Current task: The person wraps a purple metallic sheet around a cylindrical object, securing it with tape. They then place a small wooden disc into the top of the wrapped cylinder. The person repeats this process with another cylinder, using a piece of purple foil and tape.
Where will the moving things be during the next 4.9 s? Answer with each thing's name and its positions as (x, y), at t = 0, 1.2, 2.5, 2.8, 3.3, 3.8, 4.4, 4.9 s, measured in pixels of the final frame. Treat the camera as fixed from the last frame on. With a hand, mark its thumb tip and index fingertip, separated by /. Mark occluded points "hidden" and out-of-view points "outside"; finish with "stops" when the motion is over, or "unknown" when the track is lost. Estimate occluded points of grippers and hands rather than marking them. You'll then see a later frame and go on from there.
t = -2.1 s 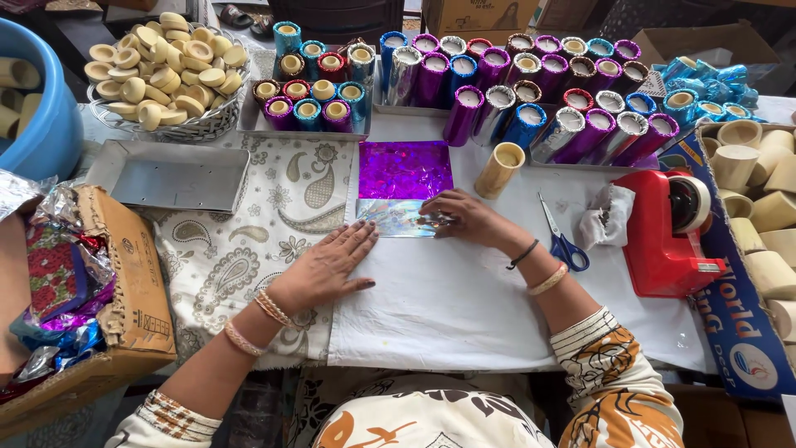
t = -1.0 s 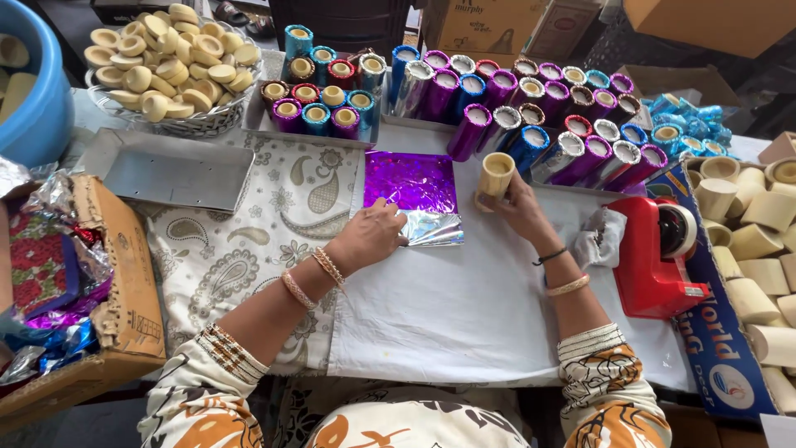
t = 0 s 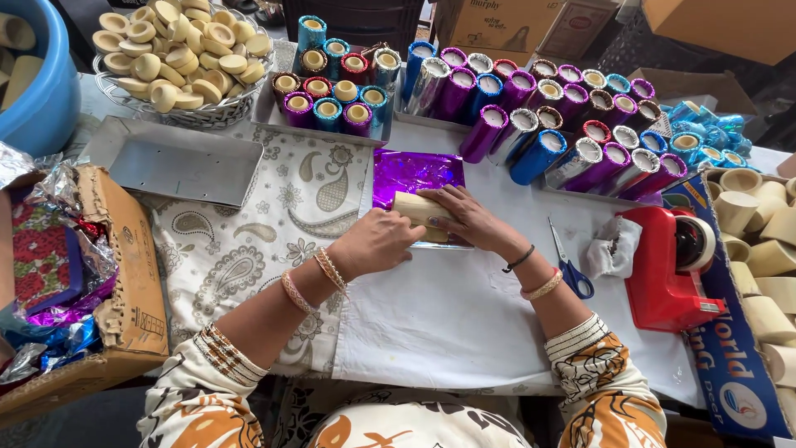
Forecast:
left hand: (410, 259)/(409, 237) (407, 212)/(408, 205) (399, 217)/(384, 199) (396, 212)/(387, 202) (396, 204)/(402, 192) (393, 202)/(395, 190) (409, 222)/(409, 219) (413, 217)/(416, 201)
right hand: (429, 221)/(417, 194) (434, 223)/(428, 204) (439, 209)/(440, 199) (435, 214)/(426, 198) (439, 211)/(441, 202) stops

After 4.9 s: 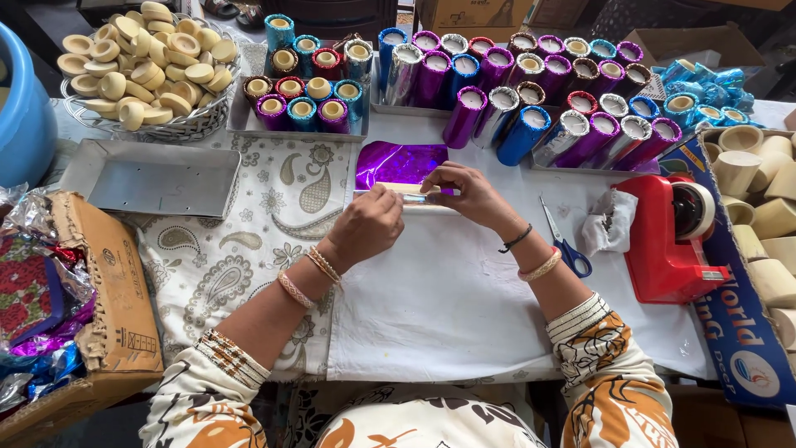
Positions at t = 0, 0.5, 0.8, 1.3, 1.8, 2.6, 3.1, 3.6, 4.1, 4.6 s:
left hand: (397, 213)/(398, 195) (404, 196)/(390, 194) (391, 192)/(413, 181) (387, 196)/(416, 185) stops
right hand: (427, 199)/(424, 188) (437, 194)/(424, 188) (438, 195)/(425, 188) (453, 190)/(442, 174) (705, 221)/(699, 216) (712, 259)/(719, 257) (723, 263)/(730, 263) (702, 276)/(708, 278) (588, 263)/(588, 258) (422, 199)/(428, 195)

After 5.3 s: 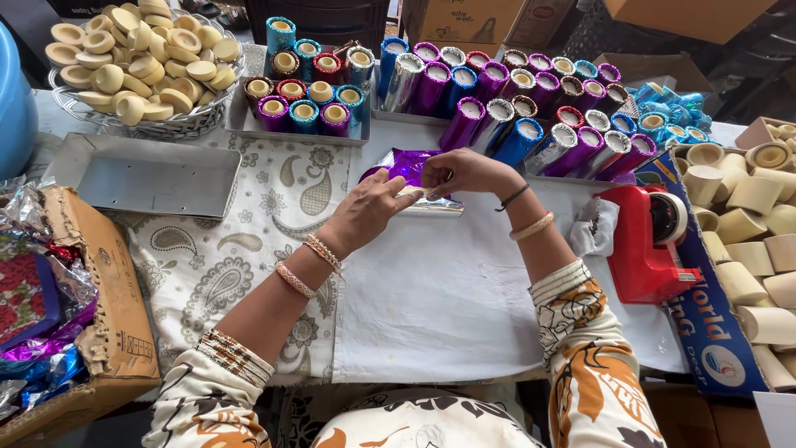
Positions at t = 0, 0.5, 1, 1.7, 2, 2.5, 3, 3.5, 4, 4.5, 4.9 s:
left hand: (390, 200)/(420, 191) (386, 196)/(412, 178) (396, 201)/(378, 170) (383, 198)/(373, 163) (384, 197)/(374, 164) (383, 197)/(375, 165) (386, 198)/(376, 168) stops
right hand: (430, 198)/(429, 184) (438, 167)/(437, 165) (413, 202)/(408, 189) (412, 194)/(407, 187) (444, 169)/(441, 164) (690, 255)/(692, 253) (688, 265)/(694, 268) (700, 269)/(710, 266) (688, 283)/(698, 289) (560, 243)/(559, 233) (400, 195)/(404, 190)

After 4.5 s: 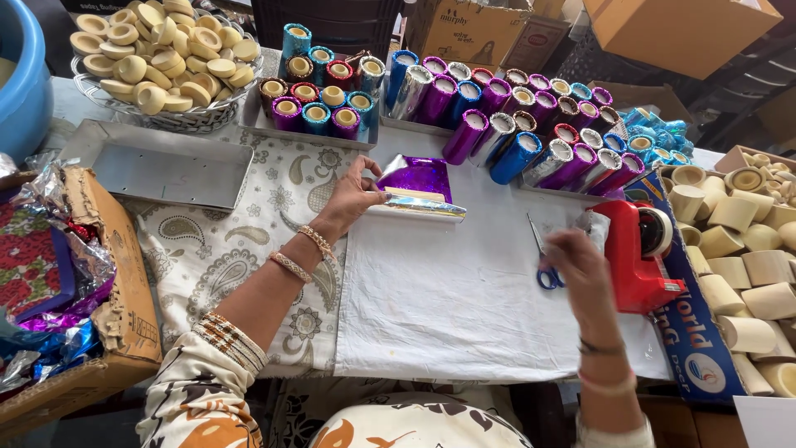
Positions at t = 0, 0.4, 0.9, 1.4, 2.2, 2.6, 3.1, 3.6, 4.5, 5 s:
pale wooden cylinder: (414, 197) (402, 195) (398, 194) (400, 193) (394, 193) (394, 193) (394, 194) (398, 194) (395, 194) (405, 192)
purple and silver foil sheet: (418, 185) (403, 179) (396, 178) (397, 180) (394, 178) (397, 176) (397, 177) (399, 180) stops
left hand: (388, 198)/(381, 174) (389, 198)/(382, 174) (390, 197)/(381, 174) (391, 197)/(382, 174) (392, 196)/(395, 176) (390, 194)/(392, 187) (392, 195)/(393, 189) (395, 199)/(394, 184) (391, 198)/(388, 172) (393, 193)/(386, 174)
right hand: (551, 249)/(550, 239) (402, 196)/(406, 191) (392, 198)/(394, 177) (401, 190)/(402, 184) (394, 193)/(393, 178) (389, 194)/(395, 182) (392, 194)/(399, 183) (396, 185)/(404, 181) (393, 197)/(402, 190) (402, 189)/(402, 180)

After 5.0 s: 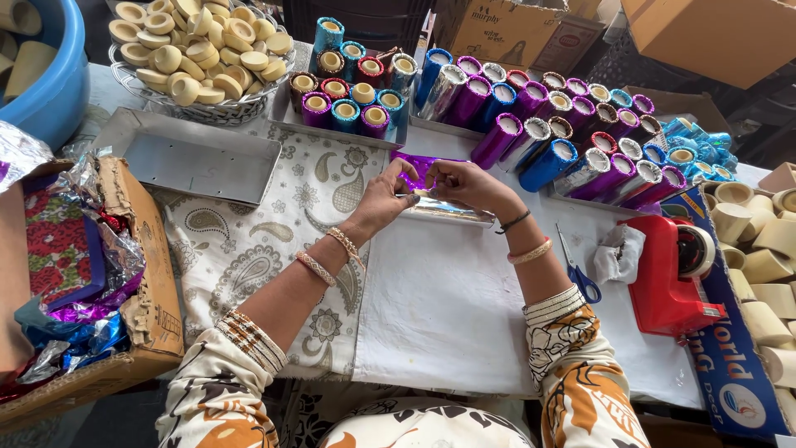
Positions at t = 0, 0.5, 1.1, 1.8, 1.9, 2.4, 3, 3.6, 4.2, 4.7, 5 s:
pale wooden cylinder: (433, 197) (443, 201) (443, 199) (432, 210) (430, 210) (420, 206) (425, 205) (436, 201) (439, 197) stops
purple and silver foil sheet: (432, 187) (435, 186) (435, 185) (430, 201) (426, 202) (416, 202) (423, 205) (436, 201) (439, 197) (445, 199) (447, 199)
left hand: (420, 198)/(415, 178) (418, 201)/(424, 192) (414, 198)/(426, 188) (411, 198)/(399, 184) (411, 198)/(396, 183) (402, 184)/(406, 168) (396, 202)/(397, 193) (414, 209)/(425, 202) (407, 202)/(421, 192) stops
right hand: (430, 193)/(430, 184) (449, 163)/(452, 158) (445, 176)/(453, 163) (456, 212)/(461, 205) (455, 220)/(459, 214) (450, 221)/(450, 211) (449, 220)/(450, 212) (454, 216)/(452, 208) (461, 214)/(452, 204) (480, 214)/(481, 209) (486, 201)/(482, 187)

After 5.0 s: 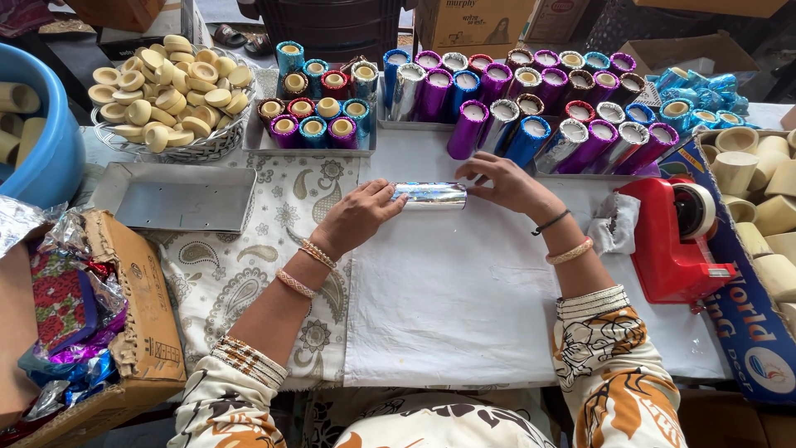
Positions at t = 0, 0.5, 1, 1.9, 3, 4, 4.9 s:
pale wooden cylinder: (423, 195) (412, 193) (402, 192) (422, 193) stops
purple and silver foil sheet: (425, 195) (412, 193) (402, 192) (424, 193) stops
left hand: (386, 206)/(403, 194) (386, 207)/(401, 195) (387, 207)/(383, 203) (388, 202)/(402, 188) stops
right hand: (465, 191)/(458, 178) (430, 206)/(418, 198) (435, 208)/(415, 197) (587, 200)/(588, 192) (725, 250)/(734, 262) (738, 264)/(736, 262) (658, 286)/(660, 282)

